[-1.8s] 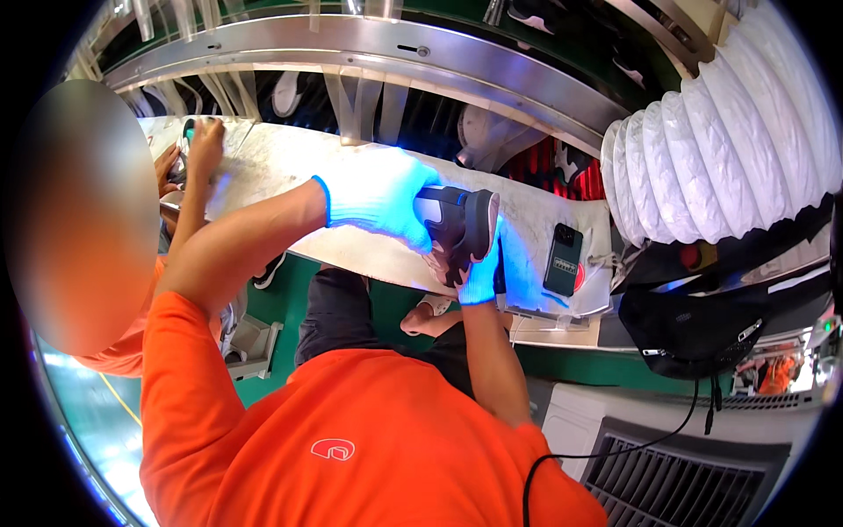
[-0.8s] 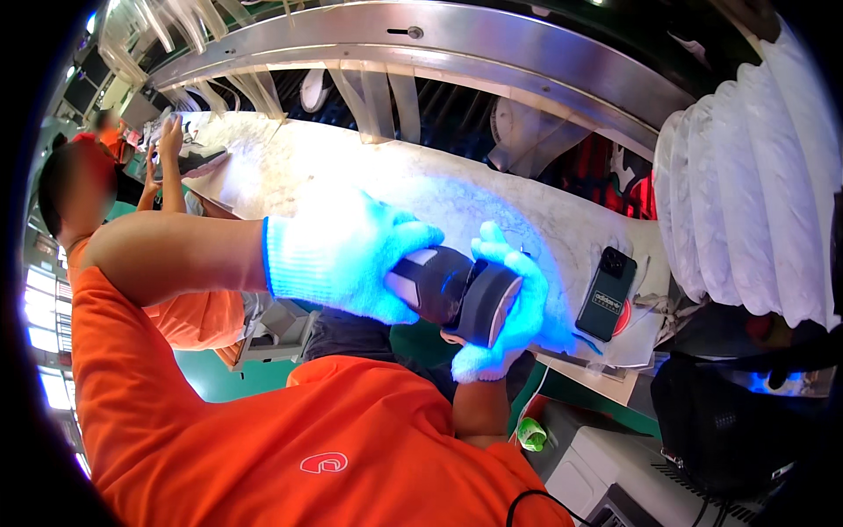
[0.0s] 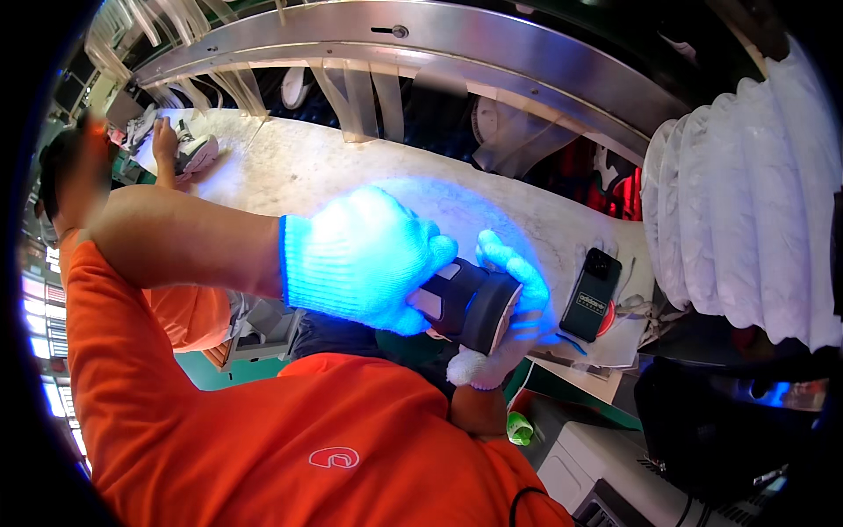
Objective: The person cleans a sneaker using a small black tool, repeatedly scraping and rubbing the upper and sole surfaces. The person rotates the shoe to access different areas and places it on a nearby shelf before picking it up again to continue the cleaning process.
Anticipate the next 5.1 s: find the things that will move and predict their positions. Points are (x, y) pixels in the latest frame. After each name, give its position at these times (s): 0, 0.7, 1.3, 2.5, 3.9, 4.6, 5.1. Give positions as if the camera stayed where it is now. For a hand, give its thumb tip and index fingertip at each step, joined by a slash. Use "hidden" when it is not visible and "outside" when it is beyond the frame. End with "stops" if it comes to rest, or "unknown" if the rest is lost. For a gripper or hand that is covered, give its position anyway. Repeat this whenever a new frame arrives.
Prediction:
grey and black sneaker with sole: (468, 303) (482, 326) (430, 343) (354, 279) (350, 286) (349, 272) (345, 262)
small black scraping tool: hidden hidden (458, 291) (499, 274) (384, 268) (409, 262) (396, 250)
left hand: (411, 317)/(433, 254) (426, 337)/(434, 290) (403, 380)/(417, 361) (325, 335)/(328, 229) (355, 351)/(342, 221) (341, 336)/(325, 224) (336, 318)/(325, 221)
right hand: (456, 387)/(520, 253) (493, 345)/(543, 276) (463, 395)/(480, 336) (479, 262)/(497, 249) (447, 196)/(396, 213) (462, 217)/(415, 238) (441, 193)/(404, 209)

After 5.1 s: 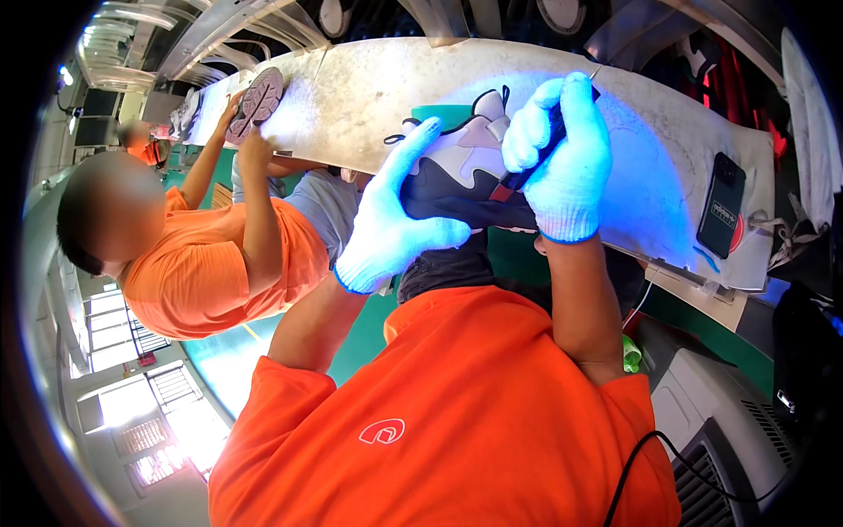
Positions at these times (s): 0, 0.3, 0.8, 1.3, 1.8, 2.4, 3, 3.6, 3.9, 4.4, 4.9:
grey and black sneaker with sole: (469, 171) (468, 170) (465, 170) (475, 173) (515, 185) (533, 177) (595, 183) (529, 167) (540, 165) (535, 166) (545, 171)
small black scraping tool: (543, 145) (551, 151) (536, 150) (540, 201) hidden hidden (648, 181) (611, 145) (622, 156) (616, 157) (624, 174)
left hand: (467, 240)/(434, 128) (455, 208)/(435, 128) (458, 211)/(432, 118) (459, 207)/(428, 101) (504, 230)/(480, 119) (522, 196)/(523, 122) (589, 233)/(619, 138) (476, 216)/(481, 116) (530, 220)/(559, 114) (534, 215)/(558, 115) (545, 213)/(565, 111)
right hand: (582, 77)/(542, 97) (588, 87)/(558, 107) (561, 83)/(537, 106) (584, 143)/(553, 170) (532, 247)/(562, 174) (543, 196)/(550, 155) (632, 140)/(626, 150) (570, 135)/(587, 140) (582, 123)/(591, 133) (665, 93)/(623, 111) (696, 136)/(659, 151)

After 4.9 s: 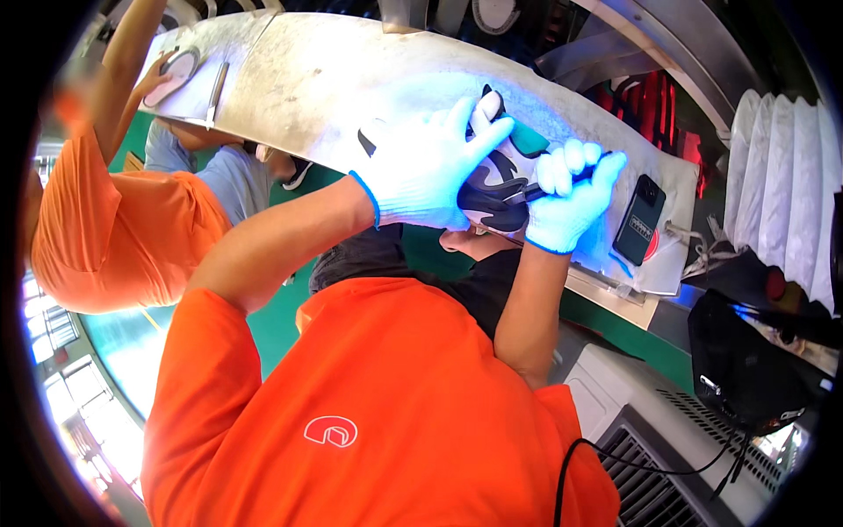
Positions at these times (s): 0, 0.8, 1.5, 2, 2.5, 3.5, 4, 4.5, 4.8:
grey and black sneaker with sole: (477, 171) (474, 166) (470, 168) (465, 172) (457, 175) (477, 174) (471, 188) (437, 196) (421, 217)
small black scraping tool: (556, 182) (546, 162) (545, 170) hidden hidden (542, 225) (518, 236) (515, 224) (512, 224)
left hand: (471, 212)/(507, 118) (466, 215)/(498, 118) (468, 215)/(493, 124) (457, 220)/(487, 141) (403, 216)/(422, 132) (463, 219)/(456, 105) (459, 237)/(446, 134) (413, 208)/(424, 164) (390, 212)/(384, 194)
right hand: (628, 157)/(593, 166) (595, 121)/(562, 130) (595, 126)/(571, 138) (475, 216)/(546, 139) (472, 228)/(551, 154) (582, 180)/(566, 191) (546, 187)/(534, 189) (530, 182)/(515, 177) (504, 186)/(491, 182)

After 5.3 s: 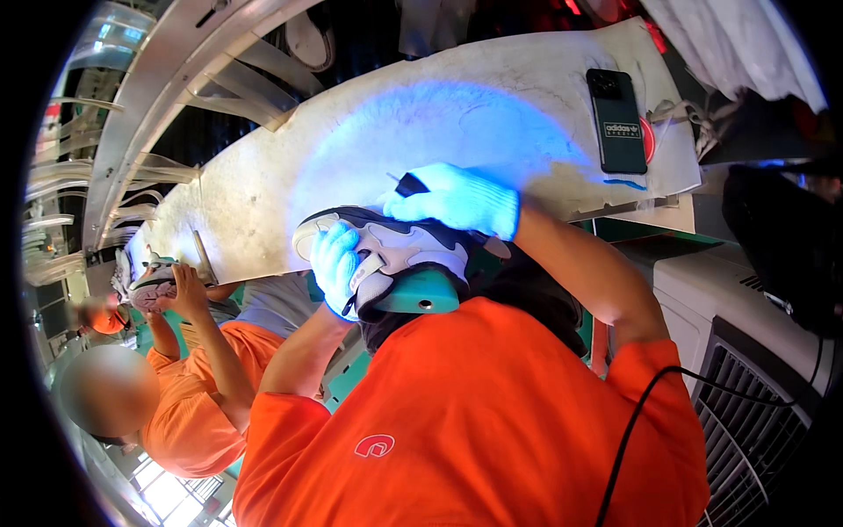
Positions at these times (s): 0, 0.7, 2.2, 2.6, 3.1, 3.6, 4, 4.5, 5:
grey and black sneaker with sole: (398, 260) (408, 144) (363, 107) hidden hidden hidden hidden hidden hidden
small black scraping tool: (445, 211) (518, 188) hidden (538, 189) stops
sneaker upper on teal last: hidden hidden hidden hidden hidden hidden (344, 173) (341, 168) (367, 178)
left hand: (384, 264)/(362, 246) (403, 179)/(347, 119) (346, 231)/(257, 229) (383, 214)/(359, 189) (364, 72)/(351, 59) outside (254, 208)/(303, 186) (447, 217)/(413, 165) (407, 266)/(414, 240)
right hand: (394, 212)/(400, 214) (482, 169)/(490, 167) (458, 148)/(418, 64) unknown

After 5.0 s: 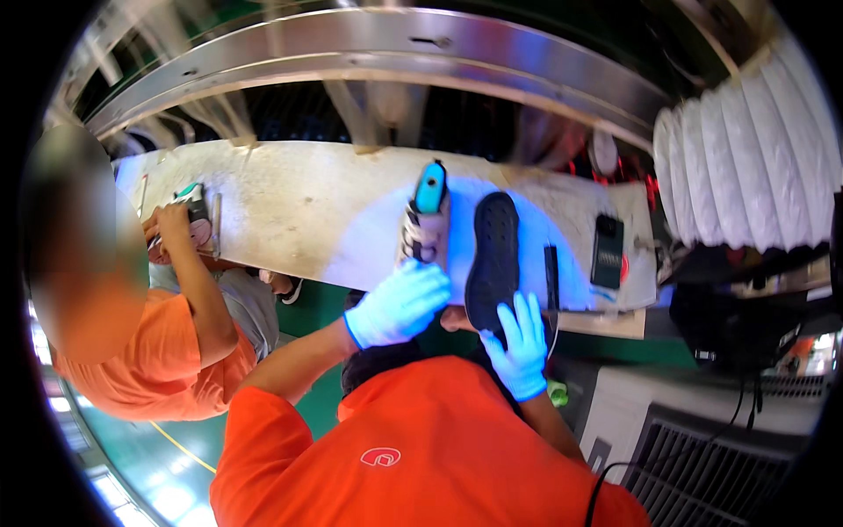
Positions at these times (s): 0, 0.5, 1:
sneaker upper on teal last: (424, 231) (442, 202) (483, 264)
black sole with pink tread: (493, 263) (494, 264) (502, 338)
left hand: (427, 313)/(445, 293) (443, 252)/(449, 212) (491, 303)/(487, 255)
right hand: (487, 332)/(503, 309) (501, 320)/(505, 304) (521, 336)/(528, 303)

